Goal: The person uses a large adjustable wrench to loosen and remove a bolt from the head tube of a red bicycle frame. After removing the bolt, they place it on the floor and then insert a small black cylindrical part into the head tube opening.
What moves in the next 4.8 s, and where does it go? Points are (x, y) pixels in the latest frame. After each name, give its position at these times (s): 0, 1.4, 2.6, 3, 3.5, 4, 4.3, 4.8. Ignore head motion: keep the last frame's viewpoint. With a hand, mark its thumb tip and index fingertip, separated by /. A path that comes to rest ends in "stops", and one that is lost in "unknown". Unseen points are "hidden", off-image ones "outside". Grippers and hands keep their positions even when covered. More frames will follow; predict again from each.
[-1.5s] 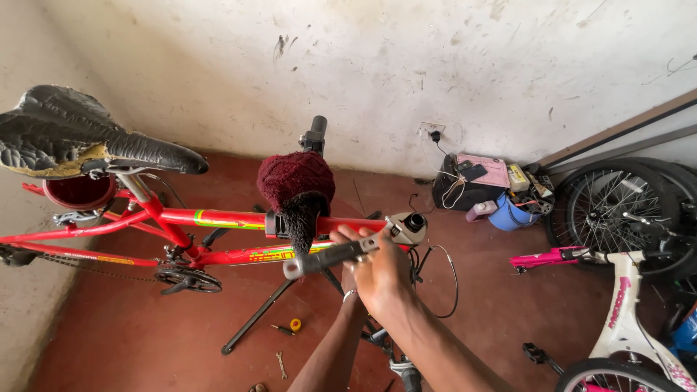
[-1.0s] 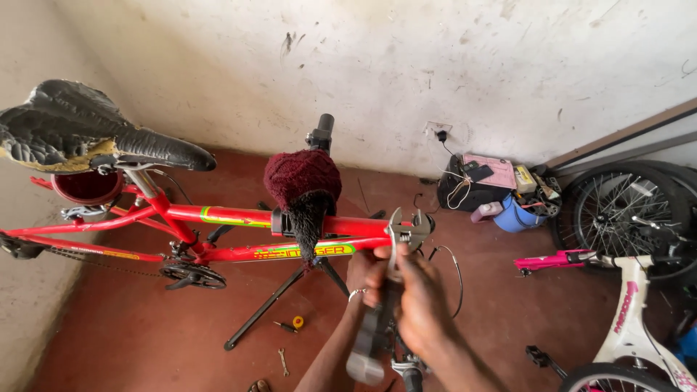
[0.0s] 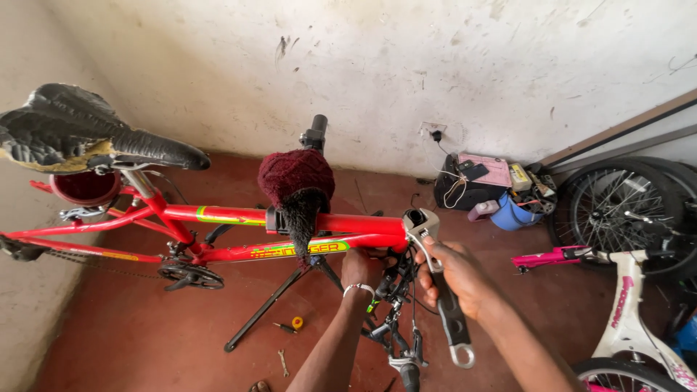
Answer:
large adjustable wrench: (441, 285) (429, 292) (480, 227) (466, 270) (359, 259) (436, 279) (489, 261) (477, 229)
left hand: (387, 265)/(384, 256) (388, 257)/(381, 250) (392, 263)/(387, 255) (391, 263)/(386, 254) (351, 243)/(351, 229) (392, 257)/(380, 254) (390, 260)/(385, 252) (389, 260)/(386, 252)
right hand: (423, 239)/(416, 259) (423, 240)/(410, 260) (445, 217)/(450, 240) (436, 235)/(443, 261) (388, 225)/(365, 240) (435, 233)/(420, 250) (450, 230)/(456, 256) (440, 217)/(451, 239)

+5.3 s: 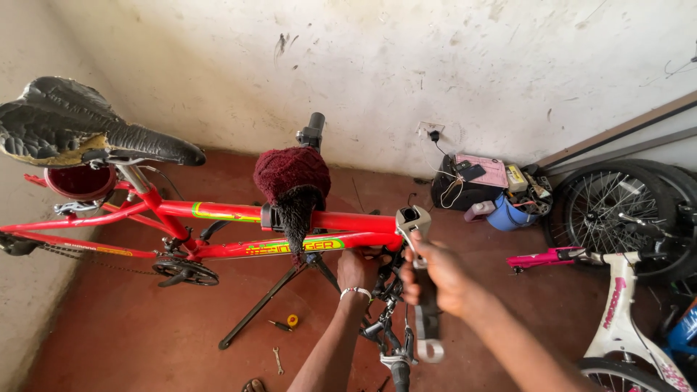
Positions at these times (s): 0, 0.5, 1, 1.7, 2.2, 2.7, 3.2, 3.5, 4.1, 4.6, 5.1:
large adjustable wrench: (423, 281) (359, 248) (464, 279) (472, 266) (367, 261) (403, 285) (476, 267) (482, 252) (481, 240) (390, 280) (411, 293)
left hand: (385, 259)/(384, 252) (368, 247)/(372, 249) (387, 260)/(383, 252) (388, 262)/(381, 258) (354, 244)/(363, 240) (379, 264)/(377, 269) (387, 261)/(382, 254) (392, 263)/(385, 254) (388, 268)/(369, 273) (377, 266)/(386, 274) (388, 254)/(382, 281)
right hand: (411, 232)/(406, 258) (401, 232)/(375, 238) (448, 233)/(440, 250) (440, 233)/(443, 255) (392, 220)/(375, 234) (412, 238)/(399, 255) (440, 230)/(447, 254) (441, 227)/(452, 247) (441, 223)/(452, 246) (408, 235)/(389, 256) (418, 243)/(401, 265)

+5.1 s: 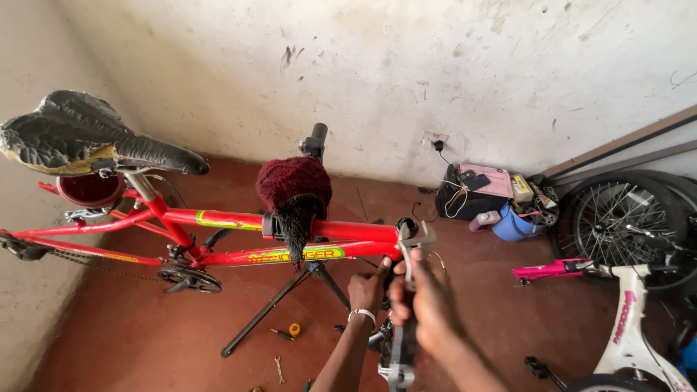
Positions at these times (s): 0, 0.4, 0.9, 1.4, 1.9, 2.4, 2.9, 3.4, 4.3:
large adjustable wrench: (408, 299) (472, 259) (471, 225) (439, 285) (378, 286) (479, 262) (472, 236) (413, 292) (457, 281)
left hand: (387, 260)/(382, 287) (390, 260)/(389, 282) (391, 261)/(388, 280) (391, 261)/(386, 279) (381, 276)/(372, 284) (391, 263)/(381, 279) (392, 263)/(382, 278) (383, 270)/(381, 280) (393, 265)/(383, 277)
right hand: (415, 249)/(399, 271) (436, 226)/(451, 257) (431, 217)/(455, 237) (419, 240)/(420, 271) (398, 243)/(379, 266) (444, 227)/(450, 256) (435, 222)/(452, 243) (407, 240)/(400, 266) (433, 238)/(434, 266)

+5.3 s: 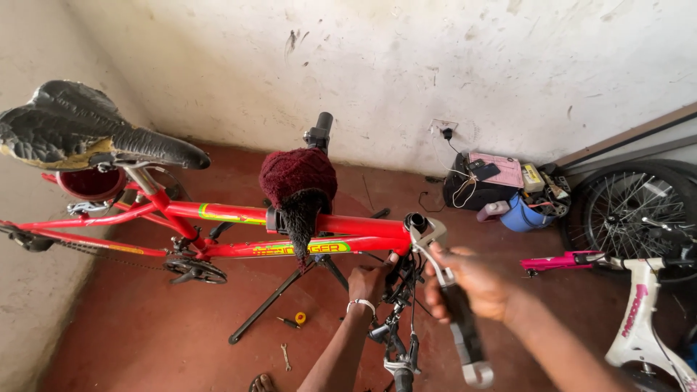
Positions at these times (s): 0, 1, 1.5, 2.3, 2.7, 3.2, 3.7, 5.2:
large adjustable wrench: (451, 294) (484, 269) (483, 244) (474, 266) (380, 269) (402, 289) (480, 257) (385, 277)
left hand: (397, 261)/(388, 280) (397, 262)/(390, 278) (397, 264)/(390, 279) (397, 261)/(390, 277) (374, 249)/(384, 255) (384, 269)/(387, 277) (397, 261)/(389, 275) (387, 277)/(383, 284)
right hand: (430, 246)/(429, 274) (443, 234)/(451, 262) (443, 228)/(460, 250) (436, 232)/(449, 259) (395, 221)/(375, 242) (414, 238)/(399, 258) (442, 224)/(456, 254) (394, 229)/(382, 248)

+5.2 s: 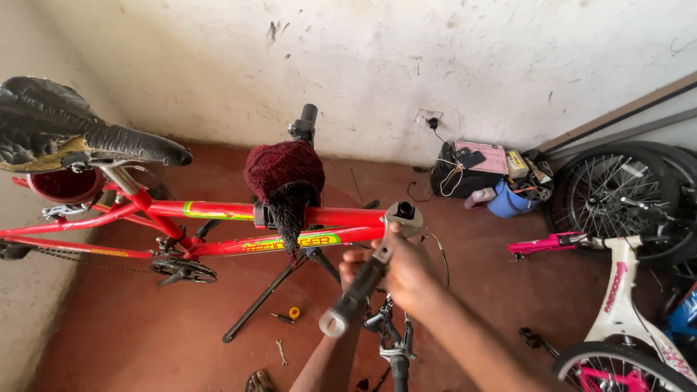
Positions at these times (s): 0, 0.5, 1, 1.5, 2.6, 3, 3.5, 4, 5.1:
large adjustable wrench: (375, 267) (425, 274) (471, 226) (464, 215) (467, 226) (466, 230) (464, 236) (398, 271) (469, 237)
left hand: (378, 268)/(374, 275) (389, 249)/(379, 263) (394, 247)/(391, 270) (396, 255)/(385, 267) (400, 257)/(384, 263) (398, 258)/(383, 262) (400, 257)/(383, 262) (384, 258)/(377, 264) (402, 256)/(386, 261)
right hand: (381, 219)/(370, 239) (414, 225)/(404, 247) (427, 203)/(436, 233) (420, 203)/(430, 230) (426, 203)/(452, 230) (429, 207)/(448, 232) (425, 213)/(443, 237) (387, 219)/(388, 243) (431, 212)/(443, 237)

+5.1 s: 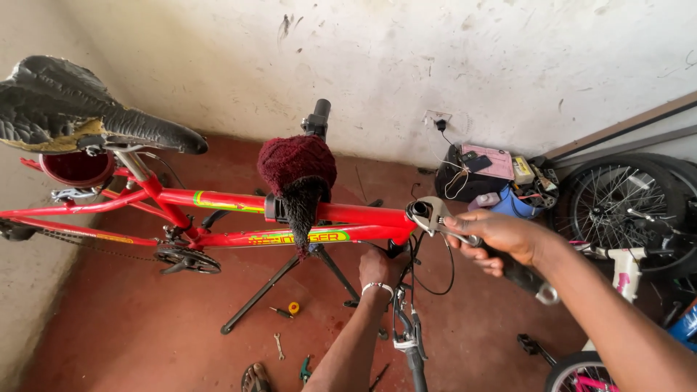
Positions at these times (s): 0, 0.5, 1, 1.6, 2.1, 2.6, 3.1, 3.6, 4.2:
large adjustable wrench: (482, 246) (428, 279) (408, 280) (484, 239) (398, 272) (410, 275) (488, 240) (482, 235) (413, 277)
left hand: (412, 261)/(394, 264) (403, 260)/(391, 265) (388, 255)/(387, 269) (409, 260)/(393, 264) (388, 269)/(387, 276) (385, 257)/(388, 264) (411, 260)/(395, 264) (410, 259)/(394, 264) (386, 261)/(390, 272)
right hand: (445, 219)/(456, 244) (421, 225)/(413, 250) (418, 234)/(401, 251) (446, 219)/(453, 247) (417, 226)/(397, 247) (415, 226)/(399, 248) (449, 218)/(456, 246) (441, 217)/(451, 243) (417, 226)/(401, 247)

